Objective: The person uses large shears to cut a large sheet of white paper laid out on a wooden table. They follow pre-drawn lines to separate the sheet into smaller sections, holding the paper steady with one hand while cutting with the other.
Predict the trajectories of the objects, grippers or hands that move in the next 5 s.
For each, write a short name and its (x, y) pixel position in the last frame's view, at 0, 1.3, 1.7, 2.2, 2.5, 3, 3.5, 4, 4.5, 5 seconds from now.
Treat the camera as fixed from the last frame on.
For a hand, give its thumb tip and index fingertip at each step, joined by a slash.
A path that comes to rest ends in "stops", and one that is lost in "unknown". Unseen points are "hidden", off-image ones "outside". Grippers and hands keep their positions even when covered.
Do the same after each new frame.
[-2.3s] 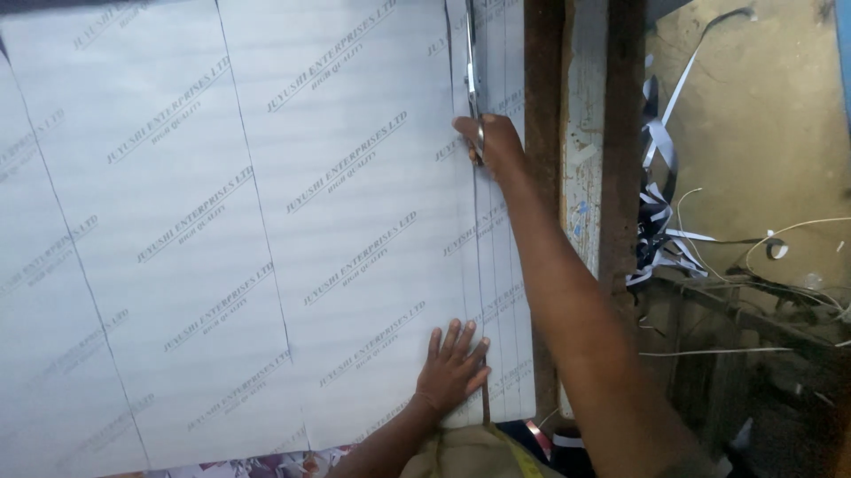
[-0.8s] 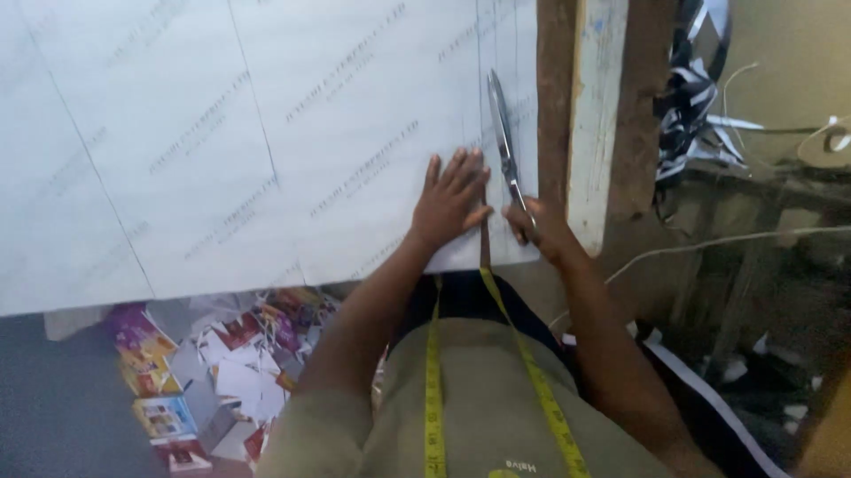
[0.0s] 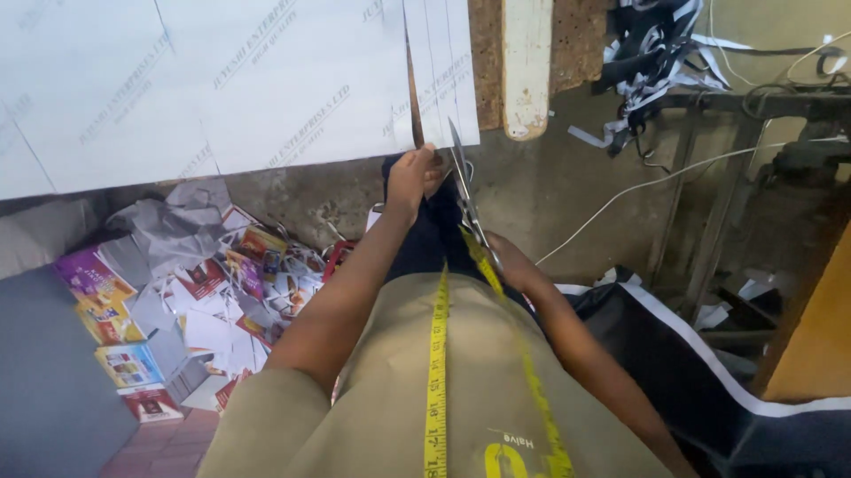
large metal shears: (467, 202) (450, 194) (450, 177) (448, 157) (444, 129) (442, 118) (443, 99) (483, 106) (447, 82) (451, 101)
large white paper sheet: (233, 80) (237, 90) (235, 81) (229, 80) (226, 76) (224, 72) (220, 61) (200, 62) (204, 63) (207, 51)
right hand: (472, 247)/(465, 233) (439, 233)/(445, 238) (436, 217)/(448, 227) (435, 196)/(444, 209) (431, 170)/(443, 182) (430, 159)/(439, 168) (431, 149)/(442, 155) (491, 160)/(501, 174) (438, 119)/(449, 141) (443, 142)/(459, 161)

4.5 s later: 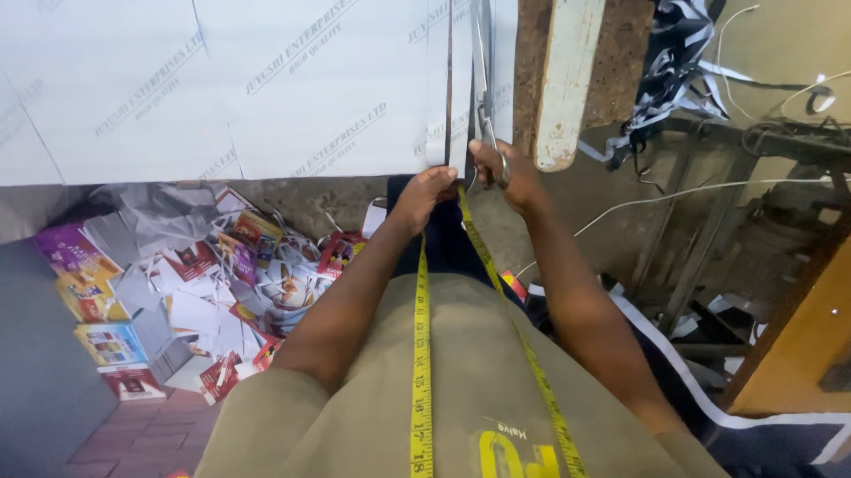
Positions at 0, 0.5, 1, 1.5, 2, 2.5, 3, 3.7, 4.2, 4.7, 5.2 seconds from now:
large metal shears: (484, 112) (487, 131) (474, 87) (475, 50) (473, 41) (475, 1) outside outside outside outside outside
large white paper sheet: (255, 88) (260, 81) (258, 81) (257, 75) (252, 68) (254, 60) (249, 54) (226, 39) stops
left hand: (457, 173)/(460, 174) (458, 176)/(461, 178) (458, 176)/(461, 177) (456, 178)/(459, 179) (458, 180)/(460, 181) (454, 177)/(457, 186) (452, 178)/(459, 183) (448, 108)/(432, 112) (489, 104)/(485, 59) (486, 104)/(488, 62) (485, 98)/(493, 49)
right hand: (471, 148)/(479, 168) (476, 171)/(487, 189) (451, 120)/(466, 148) (452, 86)/(468, 112) (448, 77)/(466, 103) (448, 40)/(476, 75) outside/(477, 31) outside/(468, 18) outside/(471, 29) outside/(469, 14) outside

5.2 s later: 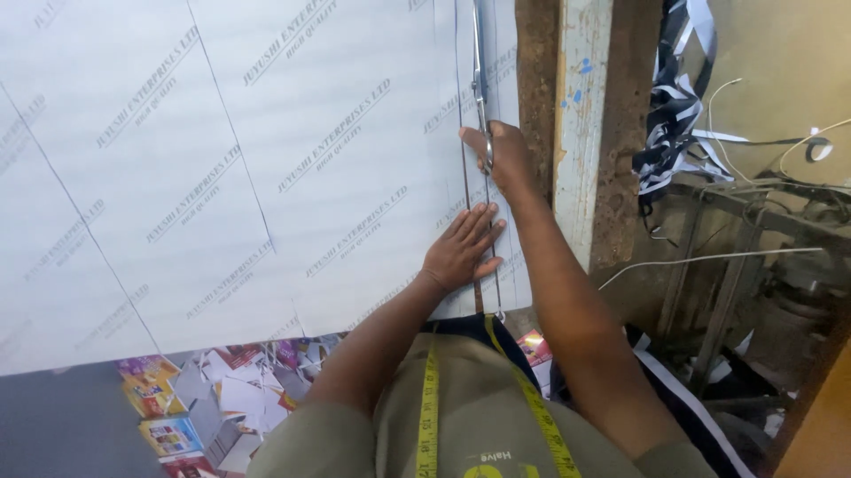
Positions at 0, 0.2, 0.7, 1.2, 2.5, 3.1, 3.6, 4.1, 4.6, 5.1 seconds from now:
large metal shears: (479, 89) (478, 85) (477, 33) outside outside outside (531, 249) (554, 372) (530, 336) (526, 337)
large white paper sheet: (259, 166) (259, 166) (259, 166) (259, 166) (259, 166) (259, 166) (259, 166) (328, 248) (321, 252) (325, 261)
left hand: (505, 258)/(507, 222) (505, 258)/(508, 222) (504, 257)/(507, 223) (504, 258)/(506, 223) (504, 257)/(507, 223) (501, 258)/(506, 223) (513, 257)/(514, 219) (514, 292)/(508, 290) (506, 280)/(504, 276) (512, 288)/(509, 284)
right hand: (462, 129)/(479, 149) (462, 125)/(475, 143) (461, 82)/(477, 98) (454, 25)/(468, 48) outside outside (527, 283)/(534, 301) (555, 403)/(559, 410) (527, 373)/(527, 368) (519, 370)/(522, 367)

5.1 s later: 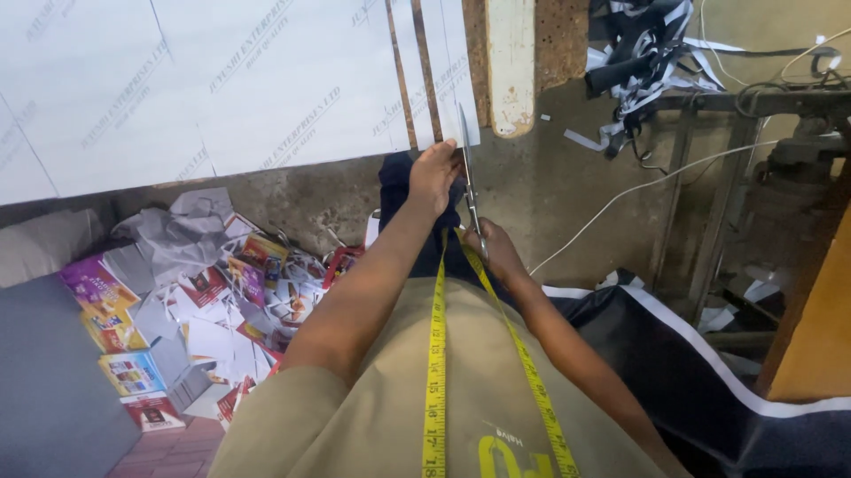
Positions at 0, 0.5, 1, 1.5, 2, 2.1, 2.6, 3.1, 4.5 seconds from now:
large metal shears: (471, 198) (471, 197) (470, 189) (468, 174) (461, 145) (461, 144) (455, 121) stops
large white paper sheet: (234, 85) (240, 88) (243, 87) (243, 94) (244, 96) (245, 98) (249, 100) (245, 91) (179, 23)
right hand: (461, 233)/(468, 236) (465, 233)/(472, 239) (461, 223)/(473, 234) (453, 203)/(469, 218) (441, 179)/(460, 195) (441, 180)/(461, 197) (443, 154)/(455, 170) (445, 155)/(456, 170) (449, 152)/(467, 171)

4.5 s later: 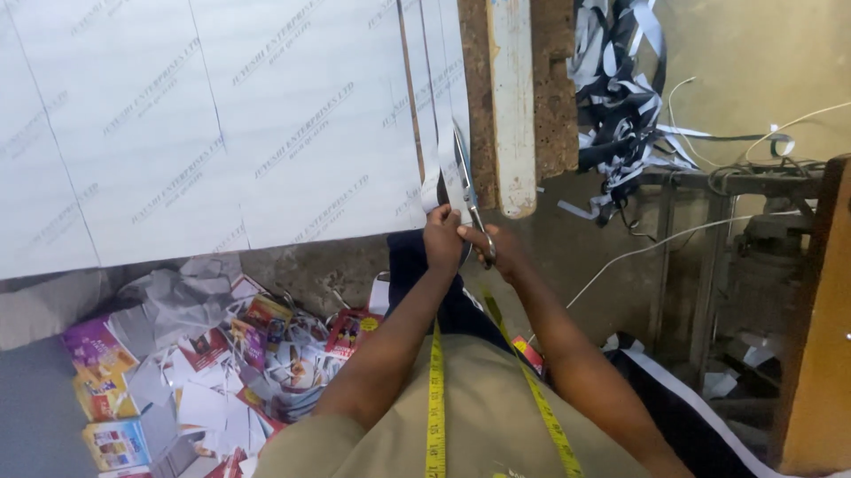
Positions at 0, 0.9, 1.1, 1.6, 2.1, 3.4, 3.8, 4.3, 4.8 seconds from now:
large metal shears: (471, 198) (468, 179) (467, 169) (463, 173) (456, 145) (450, 56) (447, 24) outside outside
large white paper sheet: (234, 119) (246, 135) (248, 135) (245, 140) (233, 133) (233, 98) (223, 79) (210, 56) (211, 49)
left hand: (455, 209)/(453, 207) (462, 213)/(459, 218) (462, 214)/(463, 218) (456, 215)/(459, 226) (460, 224)/(460, 224) (470, 228)/(468, 233) (468, 226)/(467, 232) (468, 224)/(468, 229) (469, 216)/(463, 231)
right hand: (462, 228)/(477, 245) (460, 208)/(469, 230) (452, 201)/(466, 225) (452, 206)/(463, 221) (442, 179)/(460, 192) (434, 96)/(453, 114) (431, 60)/(448, 79) (428, 30)/(445, 47) (424, 2)/(437, 20)

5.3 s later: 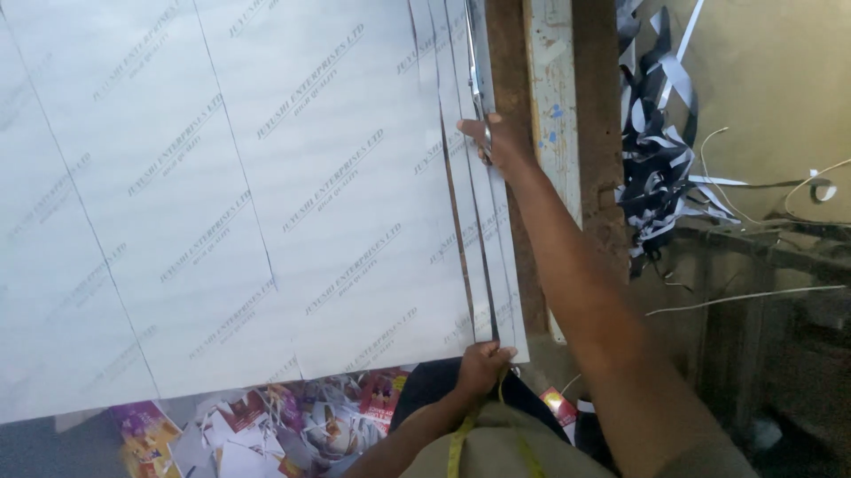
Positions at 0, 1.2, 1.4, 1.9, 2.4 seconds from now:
large metal shears: (475, 88) (466, 8) (467, 8) outside outside
large white paper sheet: (253, 193) (246, 178) stops
left hand: (514, 348)/(493, 363) (516, 351)/(512, 360) (516, 354)/(510, 361) (515, 354)/(510, 363) (517, 353)/(518, 354)
right hand: (461, 122)/(478, 131) (443, 39)/(463, 56) (445, 39)/(465, 53) (446, 22)/(459, 35) (444, 18)/(460, 25)

